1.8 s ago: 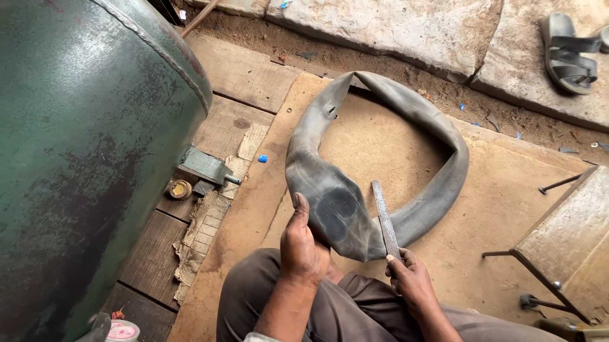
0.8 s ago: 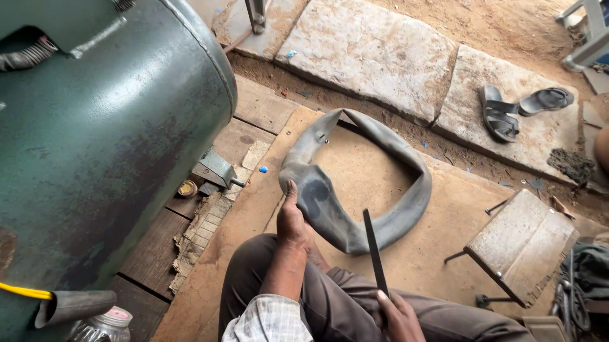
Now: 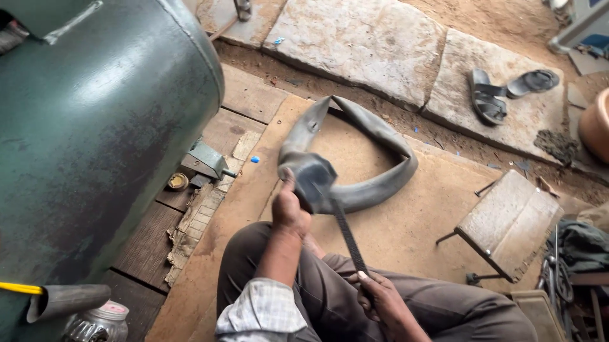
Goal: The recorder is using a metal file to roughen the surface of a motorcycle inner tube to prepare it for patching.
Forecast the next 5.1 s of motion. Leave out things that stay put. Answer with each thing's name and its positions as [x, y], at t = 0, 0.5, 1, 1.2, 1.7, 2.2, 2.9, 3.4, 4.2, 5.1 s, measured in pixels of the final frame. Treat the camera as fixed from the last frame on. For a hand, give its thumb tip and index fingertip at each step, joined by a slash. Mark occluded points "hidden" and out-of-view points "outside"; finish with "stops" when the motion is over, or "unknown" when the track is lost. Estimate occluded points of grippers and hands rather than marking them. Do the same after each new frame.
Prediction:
grey rubber inner tube: [299, 164] [300, 168] [308, 180] [317, 189] [307, 179] [312, 183] [313, 183] [309, 184] stops
long metal file: [349, 242] [320, 231] [357, 227] [362, 221] [358, 222] [361, 224] [356, 224] [354, 225] [346, 237] [327, 180]
left hand: [286, 168]/[305, 164] [286, 172]/[301, 167] [302, 189]/[318, 188] [310, 199]/[324, 197] [302, 192]/[315, 192] [306, 197]/[318, 195] [311, 199]/[321, 193] [311, 205]/[317, 197] [315, 206]/[326, 204] [320, 205]/[331, 203]
right hand: [362, 274]/[350, 282] [328, 246]/[318, 257] [366, 258]/[352, 265] [368, 256]/[355, 261] [366, 254]/[352, 262] [369, 254]/[354, 262] [365, 262]/[355, 259] [370, 268]/[372, 244] [370, 281]/[368, 255] [338, 217]/[341, 196]

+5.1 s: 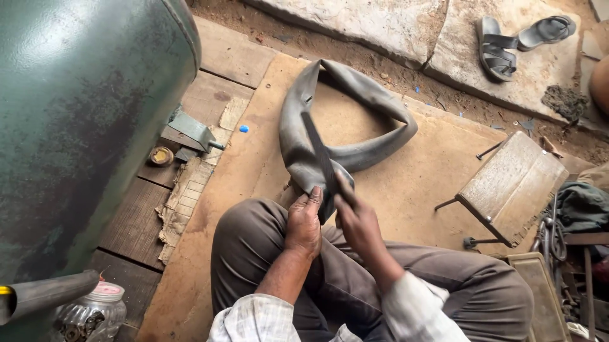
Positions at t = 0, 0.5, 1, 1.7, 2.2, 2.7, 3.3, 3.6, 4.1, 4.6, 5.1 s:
long metal file: [323, 159] [326, 182] [348, 218] [330, 186] [346, 221] [359, 175] [363, 159] [361, 157] [368, 148] [364, 132] [361, 139]
left hand: [315, 187]/[328, 184] [314, 186]/[327, 186] [312, 185]/[324, 185] [313, 187]/[327, 188] [312, 185]/[325, 183] [307, 182]/[320, 177] [312, 178]/[322, 175] [313, 176]/[321, 174] [313, 175]/[323, 171] [300, 172]/[316, 170] [300, 172]/[316, 171]
right hand: [336, 200]/[338, 176] [342, 226]/[343, 198] [369, 266]/[368, 237] [346, 232]/[348, 204] [365, 270]/[365, 241] [363, 217]/[373, 193] [354, 193]/[355, 195] [352, 191]/[352, 195] [354, 183]/[354, 188] [346, 165]/[346, 171] [347, 168]/[346, 176]

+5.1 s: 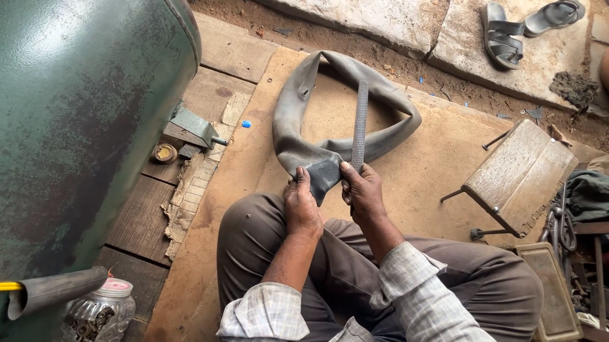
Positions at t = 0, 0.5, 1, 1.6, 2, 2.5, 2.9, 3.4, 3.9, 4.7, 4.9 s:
grey rubber inner tube: [296, 151] [295, 149] [301, 153] [301, 152] [303, 154] [302, 153] [302, 152] [307, 154] [302, 152] [311, 151] [315, 147]
long metal file: [359, 133] [357, 137] [360, 148] [352, 137] [352, 137] [353, 135] [352, 133] [352, 134] [365, 159] [362, 150] [365, 147]
left hand: [298, 168]/[314, 166] [297, 165]/[314, 165] [309, 167]/[315, 165] [307, 167]/[316, 167] [308, 169]/[317, 167] [306, 168]/[312, 169] [305, 168]/[315, 169] [308, 169]/[317, 166] [303, 170]/[311, 169] [331, 163]/[331, 159] [334, 161]/[329, 156]
right hand: [345, 162]/[345, 171] [345, 165]/[345, 173] [357, 177]/[357, 187] [344, 171]/[347, 175] [344, 171]/[346, 174] [345, 171]/[347, 173] [345, 170]/[348, 173] [343, 170]/[344, 172] [367, 183]/[366, 190] [353, 172]/[347, 180] [357, 172]/[353, 181]

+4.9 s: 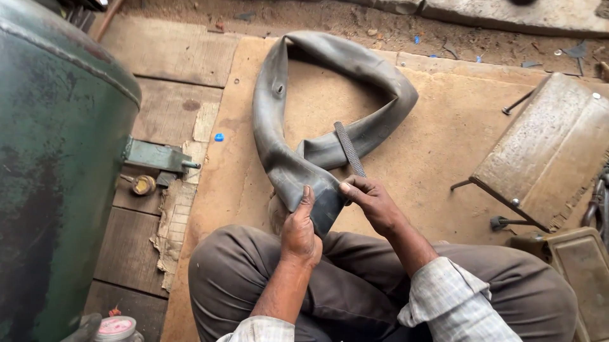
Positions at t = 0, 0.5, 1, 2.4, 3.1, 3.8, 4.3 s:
long metal file: [351, 155] [352, 153] [355, 155] [351, 157] [356, 171] [357, 162] [350, 159]
left hand: [306, 188]/[305, 176] [307, 187]/[318, 178] [306, 186]/[311, 175] [297, 185]/[307, 173] [271, 202]/[293, 186] [273, 188]/[299, 181] [256, 192]/[291, 181]
right hand: [343, 188]/[341, 197] [347, 186]/[342, 192] [348, 185]/[343, 191] [349, 184]/[340, 188] [331, 209]/[323, 201] [336, 196]/[330, 199] [350, 185]/[341, 191]

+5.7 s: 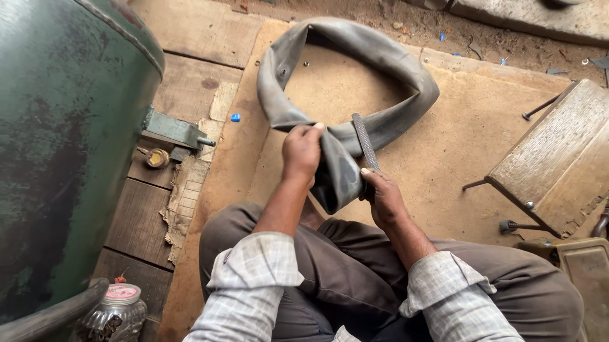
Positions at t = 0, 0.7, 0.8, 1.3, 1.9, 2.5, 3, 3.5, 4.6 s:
grey rubber inner tube: [283, 116] [283, 148] [285, 148] [280, 145] [289, 147] [298, 150] [299, 151] [298, 156] [244, 264]
long metal file: [366, 147] [366, 150] [368, 150] [366, 148] [369, 147] [371, 147] [368, 148] [369, 151] [367, 134]
left hand: [321, 125]/[323, 134] [290, 169]/[306, 161] [289, 168]/[305, 162] [302, 167]/[317, 166] [306, 168]/[318, 170] [308, 167]/[320, 164] [302, 167]/[314, 164] [296, 161]/[320, 160] unknown
right hand: [364, 171]/[357, 177] [350, 179]/[340, 179] [348, 179]/[340, 181] [350, 177]/[342, 180] [354, 178]/[343, 177] [355, 180]/[343, 170] [351, 179]/[344, 175] [357, 180]/[347, 176] [379, 166]/[370, 163]

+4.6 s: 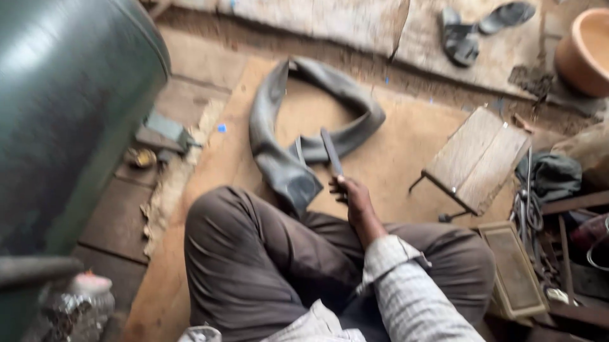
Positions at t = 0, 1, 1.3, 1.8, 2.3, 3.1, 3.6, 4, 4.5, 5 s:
grey rubber inner tube: [276, 163] [276, 163] [281, 165] [292, 162] [294, 154] [285, 154] [276, 157] [275, 160] [278, 155] [282, 158]
long metal file: [332, 156] [336, 161] [338, 163] [349, 162] [348, 160] [344, 170] [344, 172] [385, 165] [380, 181] [388, 158]
left hand: [376, 311]/[349, 234] [297, 196]/[296, 184] [301, 191]/[287, 180] [292, 170]/[289, 173] [304, 173]/[315, 174] [288, 166]/[296, 162] [276, 170]/[287, 163] [274, 170]/[284, 164] [273, 166]/[287, 162] [277, 169]/[289, 163]
right hand: [341, 180]/[334, 180] [340, 187]/[334, 186] [340, 187]/[334, 186] [346, 186]/[339, 185] [345, 180]/[336, 185] [345, 201]/[356, 195] [356, 203]/[357, 200] [367, 197]/[371, 193] [367, 199]/[366, 198] [366, 188]/[365, 186]

